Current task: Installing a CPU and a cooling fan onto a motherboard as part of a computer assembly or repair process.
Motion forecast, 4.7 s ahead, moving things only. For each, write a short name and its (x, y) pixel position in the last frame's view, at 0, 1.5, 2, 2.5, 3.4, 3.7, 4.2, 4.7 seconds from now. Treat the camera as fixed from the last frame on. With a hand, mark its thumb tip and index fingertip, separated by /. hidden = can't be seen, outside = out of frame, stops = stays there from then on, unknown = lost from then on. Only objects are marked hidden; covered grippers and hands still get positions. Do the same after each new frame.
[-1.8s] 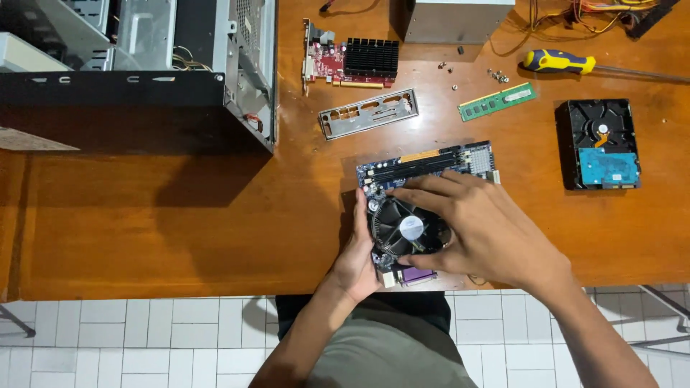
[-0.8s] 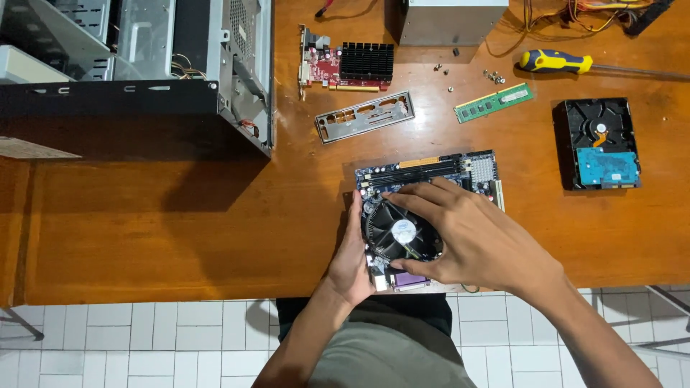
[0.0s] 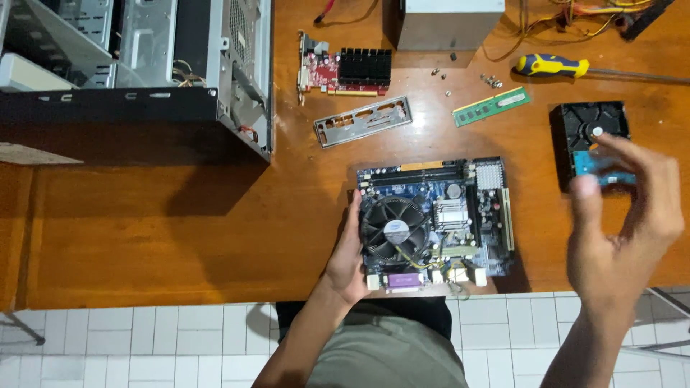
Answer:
blue motherboard with black CPU cooling fan: (434, 223) (444, 208) (443, 211) (449, 204) stops
left hand: (350, 197)/(380, 191) (412, 212)/(357, 151) (411, 213)/(373, 155) (415, 210)/(386, 165) (412, 210)/(396, 187) (429, 230)/(445, 217) (476, 278)/(464, 236) (451, 254)/(476, 233)
right hand: (589, 170)/(598, 138) (503, 202)/(508, 193) (505, 203)/(508, 195) (456, 239)/(456, 228) (498, 226)/(496, 228) (503, 229)/(503, 232) (512, 228)/(510, 236) (496, 285)/(501, 275)

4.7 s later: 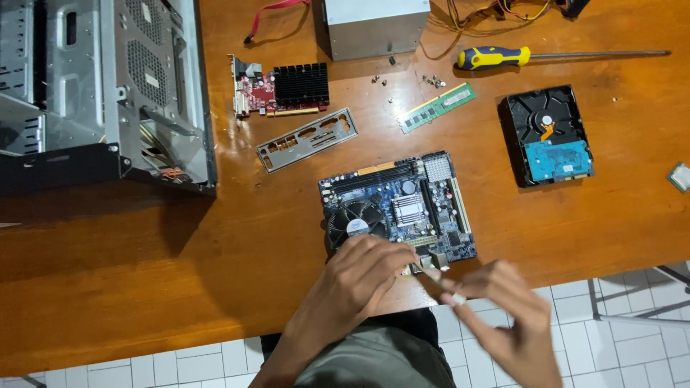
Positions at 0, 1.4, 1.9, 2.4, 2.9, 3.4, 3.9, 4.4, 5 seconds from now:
blue motherboard with black CPU cooling fan: (396, 213) (396, 213) (396, 213) (396, 213) (396, 213) (384, 222) (357, 218) (329, 183) (345, 183)
left hand: (397, 276)/(414, 255) (320, 242)/(324, 234) (329, 275)/(315, 245) (322, 289)/(314, 262) (330, 287)/(319, 266) (346, 257)/(308, 202) (304, 279)/(264, 210) (275, 267)/(218, 179) (259, 279)/(205, 173)
right hand: (444, 304)/(449, 293) (500, 274)/(493, 285) (505, 297)/(494, 307) (489, 248)/(482, 251) (496, 249)/(480, 243) (453, 253)/(450, 213) (432, 248)/(428, 211) (415, 189)/(391, 185) (438, 166)/(406, 175)

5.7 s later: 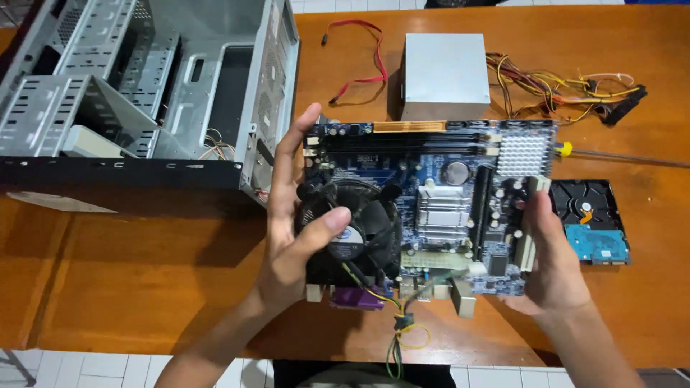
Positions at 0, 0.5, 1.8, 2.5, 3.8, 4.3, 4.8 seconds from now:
blue motherboard with black CPU cooling fan: (425, 210) (412, 202) (398, 221) (398, 217) (404, 206) (409, 205) (401, 207)
left hand: (341, 213)/(312, 114) (296, 240)/(305, 129) (313, 234)/(341, 211) (308, 241)/(329, 208) (312, 255)/(353, 206) (332, 266)/(358, 207) (336, 232)/(347, 208)
right hand: (538, 195)/(482, 179) (531, 204)/(479, 194) (488, 251)/(447, 238) (481, 246)/(482, 227) (476, 190)/(447, 183) (484, 196)/(450, 195) (460, 184)/(432, 188)

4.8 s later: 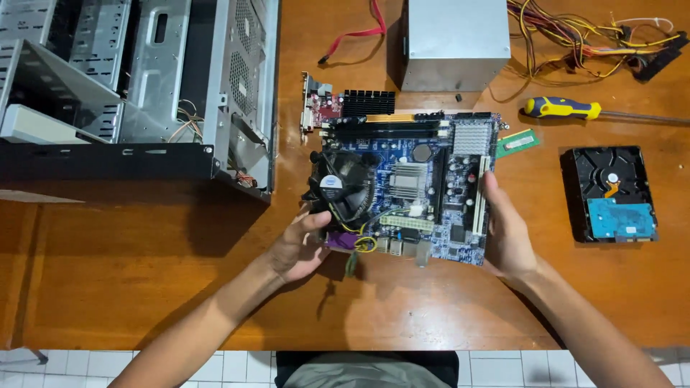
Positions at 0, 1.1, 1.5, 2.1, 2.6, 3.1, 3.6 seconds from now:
blue motherboard with black CPU cooling fan: (405, 186) (406, 175) (402, 176) (397, 177) (401, 167) (402, 168) (405, 178)
left hand: (333, 219)/(345, 190) (389, 231)/(399, 202) (367, 247)/(374, 240) (371, 253)/(382, 239) (361, 253)/(369, 239) (378, 255)/(380, 238) (382, 265)/(373, 256)
right hand: (481, 164)/(442, 165) (452, 196)/(415, 190) (470, 207)/(406, 209) (489, 196)/(461, 188) (483, 167)/(397, 170) (488, 165)/(398, 168) (492, 187)/(402, 180)

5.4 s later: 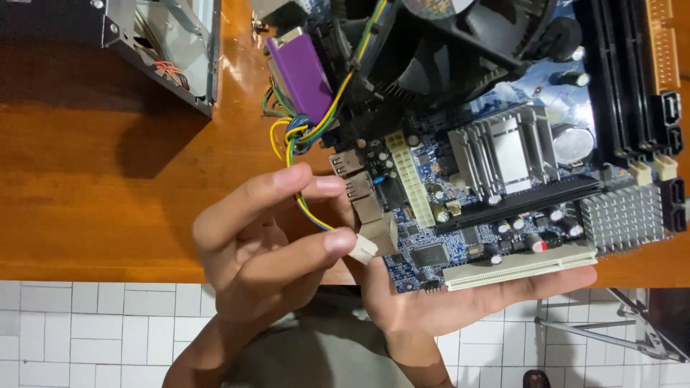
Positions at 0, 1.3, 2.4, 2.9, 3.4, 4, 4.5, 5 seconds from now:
blue motherboard with black CPU cooling fan: (491, 124) (486, 134) (483, 127) (484, 126) (452, 111) (429, 129) (426, 165) (419, 188)
left hand: (338, 227)/(345, 239) (357, 235)/(352, 247) (345, 234)/(350, 250) (351, 233)/(346, 234) (344, 273)/(343, 259) (249, 266)/(242, 262) (242, 237)/(240, 237) (257, 322)/(252, 319)
right hand: (544, 222)/(370, 165) (579, 257)/(371, 153) (564, 282)/(533, 169) (470, 289)/(549, 224) (573, 233)/(457, 126) (568, 188)/(480, 110) (482, 276)/(535, 167) (557, 199)/(507, 142)

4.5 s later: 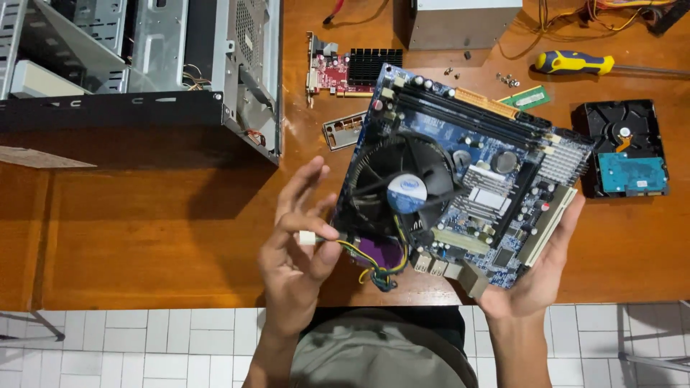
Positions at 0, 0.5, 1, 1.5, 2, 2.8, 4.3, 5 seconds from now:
blue motherboard with black CPU cooling fan: (461, 181) (459, 199) (459, 219) (493, 243) (481, 246) (427, 232) (420, 238) (415, 244)
left hand: (336, 240)/(332, 241) (350, 301)/(344, 300) (396, 356)/(385, 353) (385, 365)/(378, 351) (352, 323)/(356, 317) (324, 298)/(324, 286) (309, 279)/(317, 280) (302, 290)/(310, 287)
right hand: (518, 268)/(553, 177) (576, 202)/(527, 158) (556, 195)/(512, 150) (630, 237)/(592, 178) (591, 268)/(590, 215) (542, 239)/(494, 200) (548, 235)/(473, 206) (545, 255)/(481, 221)

